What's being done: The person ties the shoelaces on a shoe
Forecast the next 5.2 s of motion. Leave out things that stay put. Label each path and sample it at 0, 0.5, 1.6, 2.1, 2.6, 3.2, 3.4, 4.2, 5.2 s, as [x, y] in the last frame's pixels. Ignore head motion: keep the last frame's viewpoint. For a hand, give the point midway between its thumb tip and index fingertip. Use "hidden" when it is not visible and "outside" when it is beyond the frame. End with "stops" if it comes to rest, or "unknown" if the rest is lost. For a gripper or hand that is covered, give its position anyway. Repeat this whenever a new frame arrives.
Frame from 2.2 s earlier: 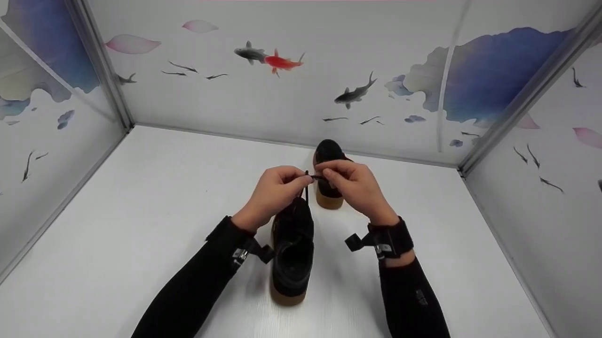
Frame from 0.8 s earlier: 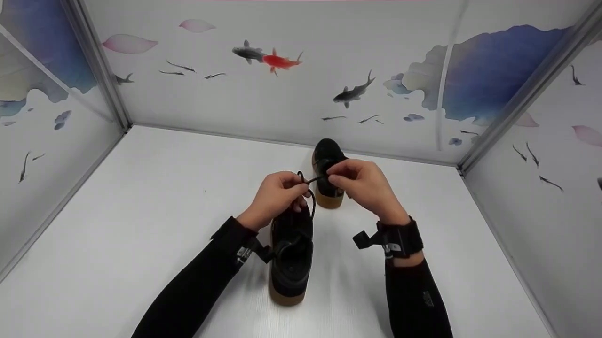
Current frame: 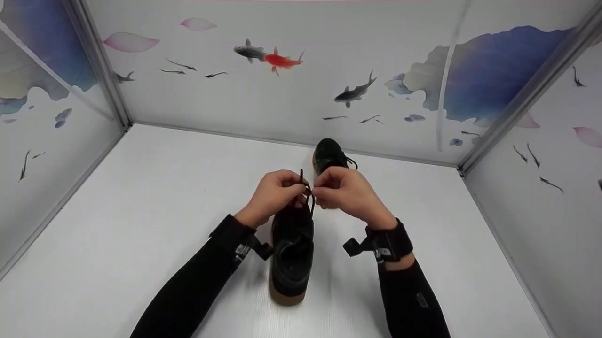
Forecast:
black shoelace: [308, 191] [307, 192] [303, 192] [301, 207] [301, 213] [298, 220] [297, 224] stops
left hand: [310, 188] [309, 187] [307, 182] [292, 192] [285, 201] [275, 202] [272, 202] [270, 209] [294, 190]
right hand: [319, 191] [322, 202] [319, 216] [343, 217] [359, 198] [362, 202] [361, 203] [363, 214] [363, 212]

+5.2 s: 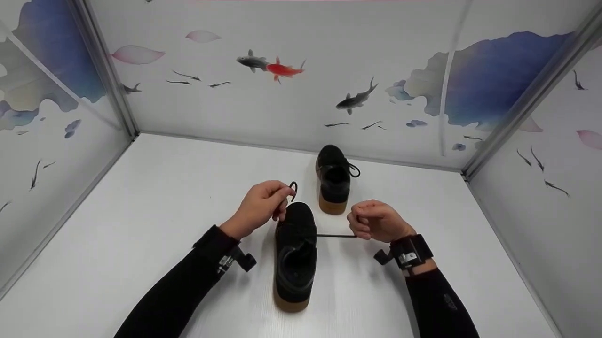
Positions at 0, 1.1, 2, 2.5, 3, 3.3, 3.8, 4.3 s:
black shoelace: [301, 235] [302, 231] [302, 231] [301, 215] [290, 223] stops
left hand: [297, 196] [286, 221] [286, 222] [286, 222] [286, 221] stops
right hand: [366, 218] [347, 216] [345, 200] [317, 170] [327, 195] [318, 210] [306, 226] [300, 237]

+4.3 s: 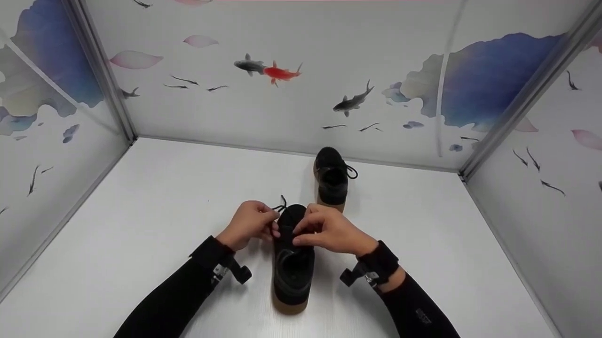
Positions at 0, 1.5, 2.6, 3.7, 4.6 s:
black shoelace: [287, 229] [286, 229] [286, 230] [288, 239] [286, 242]
left hand: [283, 219] [284, 218] [279, 224] [278, 249] [265, 257]

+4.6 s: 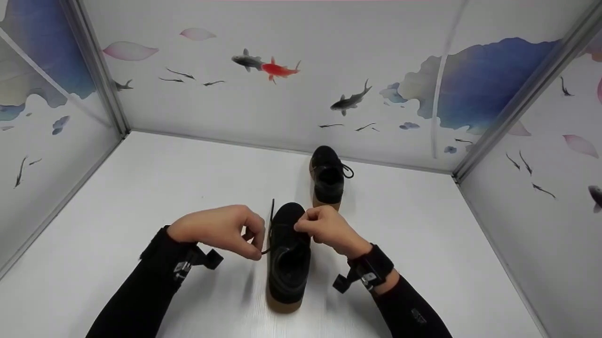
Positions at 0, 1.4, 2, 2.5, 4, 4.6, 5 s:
black shoelace: [281, 240] [286, 242] [286, 242] [286, 242] [292, 244] stops
left hand: [261, 255] [282, 241] [282, 242] [279, 238] [286, 244] [292, 248] [292, 246]

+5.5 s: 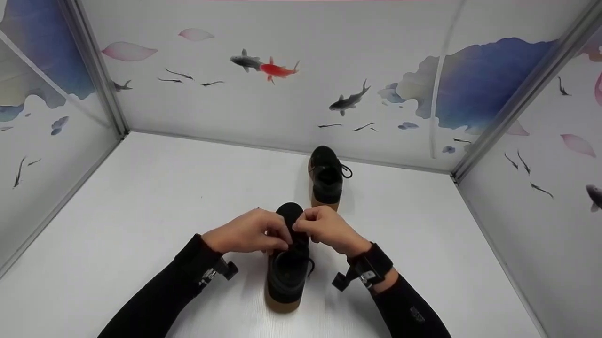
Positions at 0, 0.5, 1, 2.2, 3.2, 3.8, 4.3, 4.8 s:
right hand: [301, 231] [302, 231] [304, 229] [305, 258] [313, 248] [317, 241] [312, 234] [312, 234]

